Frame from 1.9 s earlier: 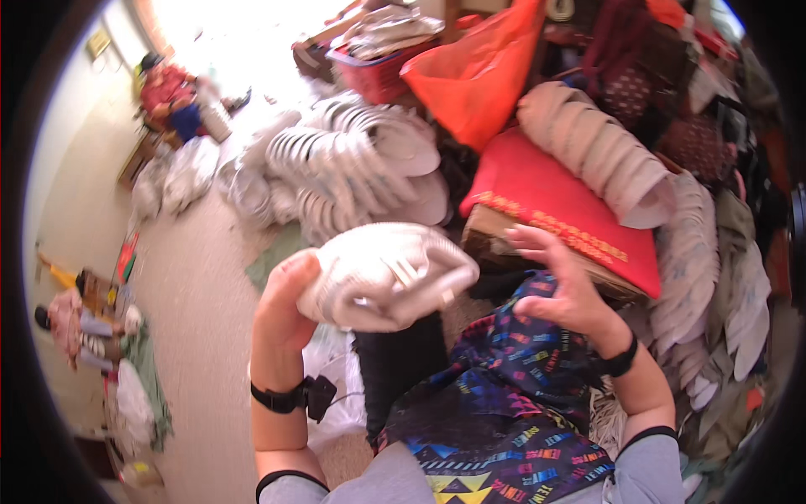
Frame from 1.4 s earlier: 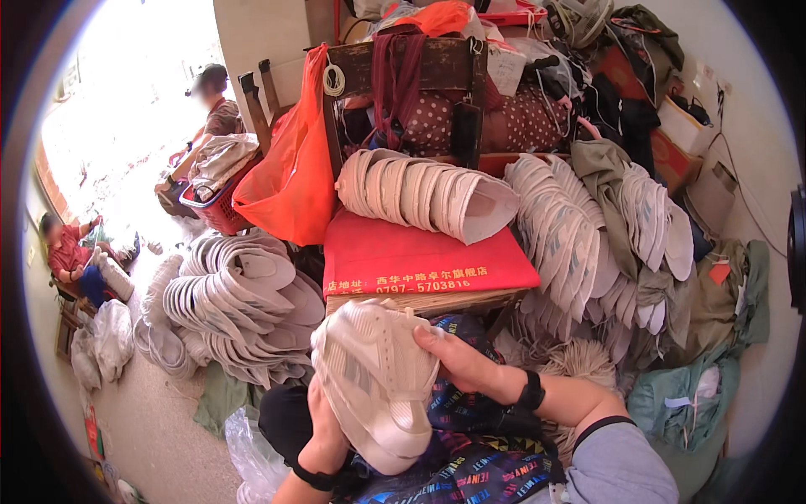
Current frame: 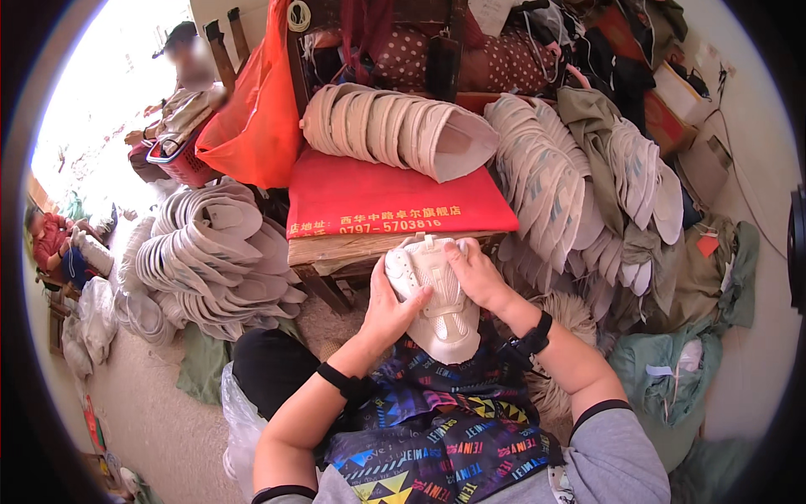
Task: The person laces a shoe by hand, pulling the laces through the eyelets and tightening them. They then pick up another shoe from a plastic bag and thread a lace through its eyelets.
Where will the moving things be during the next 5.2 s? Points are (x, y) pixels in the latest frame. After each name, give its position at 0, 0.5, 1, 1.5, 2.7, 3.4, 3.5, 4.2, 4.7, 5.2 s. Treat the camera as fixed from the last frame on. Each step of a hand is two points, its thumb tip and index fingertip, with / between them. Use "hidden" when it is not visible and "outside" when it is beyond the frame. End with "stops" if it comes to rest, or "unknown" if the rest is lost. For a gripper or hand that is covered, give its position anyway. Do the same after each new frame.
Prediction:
white flat shoelace: hidden hidden hidden (563, 339) (440, 337) (440, 307) stops
left hand: (423, 288)/(388, 255) (416, 292)/(394, 266) (402, 291)/(385, 269) (397, 297)/(381, 276) (425, 340)/(426, 340) (421, 320)/(419, 315) (419, 320)/(419, 309) (426, 327)/(426, 304) (426, 324)/(425, 298) (423, 316)/(424, 292)
right hand: (449, 244)/(456, 243) (465, 280)/(459, 281) (560, 343)/(562, 343) (565, 338)/(568, 336) (457, 323)/(455, 321) (463, 305)/(462, 303) (465, 300)/(463, 296) (468, 301)/(462, 295) (461, 301)/(464, 296) (456, 305)/(458, 299)

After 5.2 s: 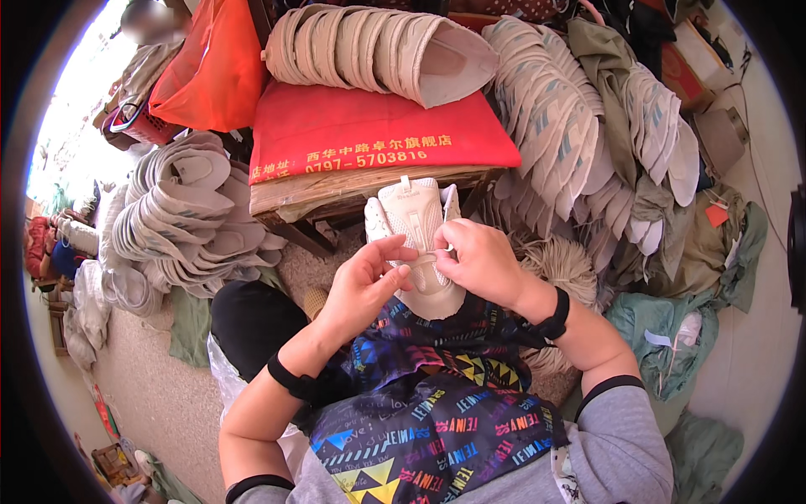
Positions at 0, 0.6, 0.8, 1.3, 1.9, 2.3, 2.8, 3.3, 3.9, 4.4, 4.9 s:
white flat shoelace: (424, 257) (422, 256) (421, 253) (408, 253) (410, 254) (415, 254) (429, 252) (409, 255) (423, 255) stops
left hand: (404, 270)/(405, 239) (406, 268)/(406, 236) (404, 267)/(403, 235) (391, 259)/(394, 246) (141, 269)/(140, 257) (119, 336)/(115, 329) (114, 337)/(115, 332) (351, 235)/(359, 236) (399, 259)/(401, 273) (400, 259)/(404, 270) (401, 267)/(396, 271)
right hand: (443, 256)/(446, 248) (440, 250)/(444, 244) (433, 248)/(436, 244) (418, 255)/(425, 247) (524, 296)/(523, 293) (597, 272)/(593, 265) (668, 295)/(667, 297) (486, 225)/(481, 220) (448, 253)/(452, 262) (449, 253)/(459, 253) (446, 257)/(449, 253)

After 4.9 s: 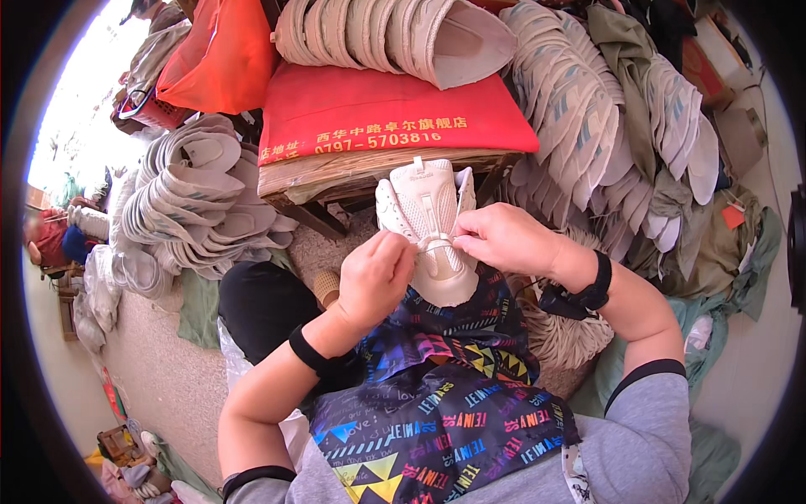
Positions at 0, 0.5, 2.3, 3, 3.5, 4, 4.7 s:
white flat shoelace: (433, 241) (435, 245) (433, 240) (424, 241) (421, 236) (440, 237) (420, 251)
left hand: (412, 251)/(407, 255) (410, 253)/(400, 257) (417, 262)/(406, 243) (413, 235)/(403, 233) (412, 220)/(401, 223) (439, 216)/(436, 179) (449, 225)/(444, 200)
right hand: (459, 242)/(463, 239) (461, 246)/(466, 246) (464, 243)/(455, 213) (462, 244)/(455, 214) (461, 241)/(455, 211) (466, 252)/(464, 223) (463, 249)/(466, 231)

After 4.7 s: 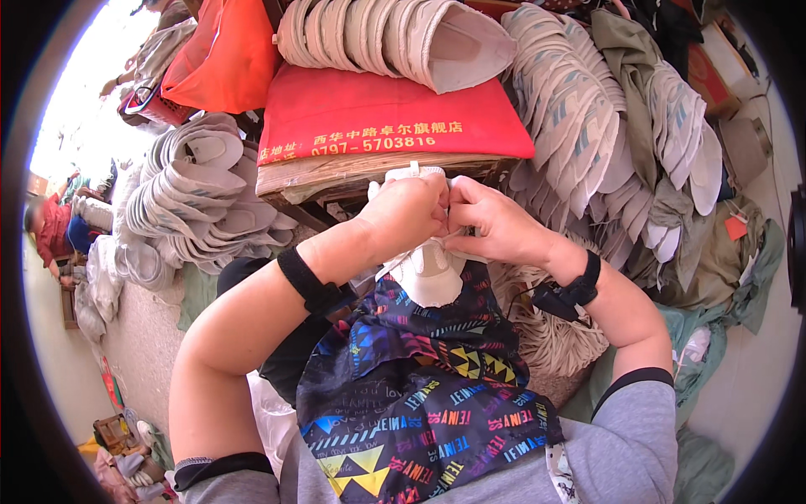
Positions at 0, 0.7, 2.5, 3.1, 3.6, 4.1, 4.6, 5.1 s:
white flat shoelace: (411, 252) (401, 250) (383, 199) (337, 208) (339, 187) (416, 231) (419, 240) (431, 240)
left hand: (440, 228)/(436, 203) (422, 201)/(418, 187) (351, 214)/(370, 228) (240, 5)/(329, 39) (224, 130)/(244, 122) (164, 238)/(164, 239) (182, 209)/(187, 200) (390, 236)/(400, 249)
right hand: (453, 252)/(457, 234) (435, 230)/(449, 225) (462, 258)/(463, 246) (431, 304)/(424, 291) (428, 172)/(413, 165) (657, 113)/(651, 107) (699, 171)/(692, 165) (462, 231)/(466, 235)

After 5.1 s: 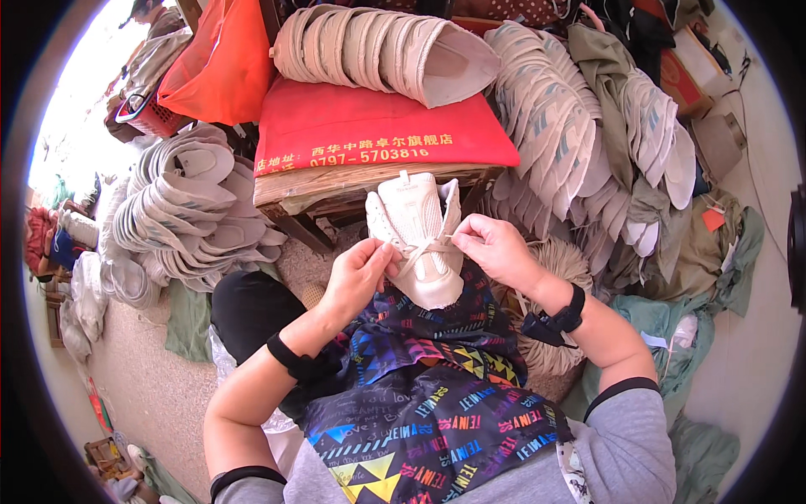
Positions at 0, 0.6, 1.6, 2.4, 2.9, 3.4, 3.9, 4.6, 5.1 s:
white flat shoelace: (426, 248) (415, 252) (420, 250) (414, 241) (417, 239) (509, 286) (397, 224) (412, 237) (400, 219)
left hand: (387, 245)/(396, 258) (389, 248)/(392, 265) (393, 259)/(383, 243) (391, 179)/(405, 188) (390, 182)/(396, 168) (490, 329)/(486, 349) (359, 169)/(380, 208) (395, 83)/(418, 166) (361, 99)/(403, 148)
right hand: (455, 237)/(459, 242) (449, 243)/(455, 238) (441, 239)/(444, 230) (435, 162)/(428, 180) (412, 177)/(406, 178) unknown

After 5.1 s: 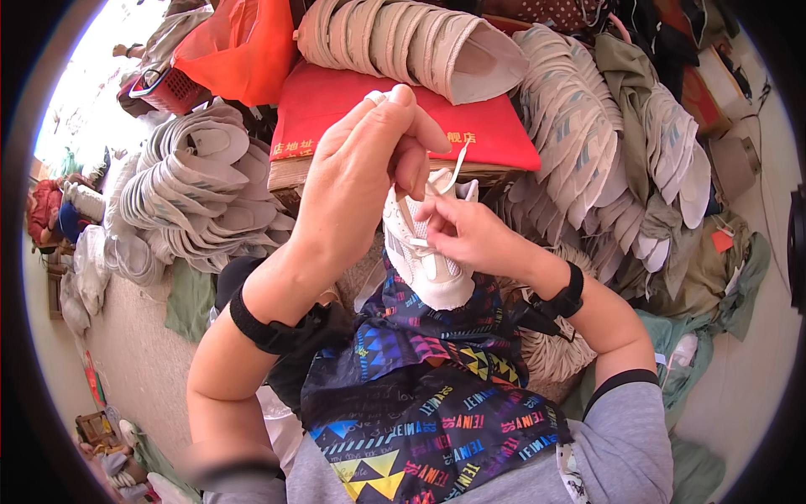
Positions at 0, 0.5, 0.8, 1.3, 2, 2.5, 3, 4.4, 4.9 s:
white flat shoelace: (422, 217) (423, 222) (430, 227) (434, 229) (436, 238) (435, 240) (433, 238) (419, 245) (427, 225)
left hand: (397, 90)/(435, 145) (241, 150)/(257, 144) (207, 196)/(215, 190) (122, 225)/(126, 215) (393, 227)/(397, 243) (398, 233)/(396, 248) (395, 232)/(402, 215) (431, 187)/(438, 200) (224, 162)/(234, 159)
right hand: (430, 237)/(423, 217) (511, 140)/(513, 161) (562, 145)/(568, 163) (708, 202)/(707, 193) (474, 226)/(476, 232) (468, 230)/(470, 224) (471, 221)/(458, 202) (424, 176)/(423, 200) (655, 109)/(650, 100)

